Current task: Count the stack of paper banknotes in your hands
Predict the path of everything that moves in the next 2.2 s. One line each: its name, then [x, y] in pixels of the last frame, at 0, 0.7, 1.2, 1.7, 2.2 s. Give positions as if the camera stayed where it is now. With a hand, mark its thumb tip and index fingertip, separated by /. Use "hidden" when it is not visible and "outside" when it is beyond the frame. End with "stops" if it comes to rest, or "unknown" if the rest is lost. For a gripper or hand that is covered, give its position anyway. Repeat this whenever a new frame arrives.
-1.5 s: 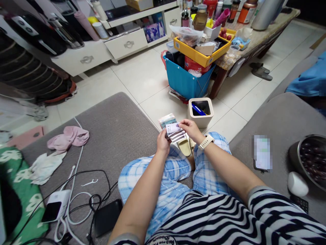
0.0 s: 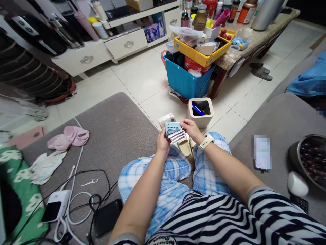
left hand: [165, 127]/[168, 128] [171, 130]/[170, 128] [166, 128]/[168, 128] [169, 129]/[169, 129] [169, 129]/[170, 128]

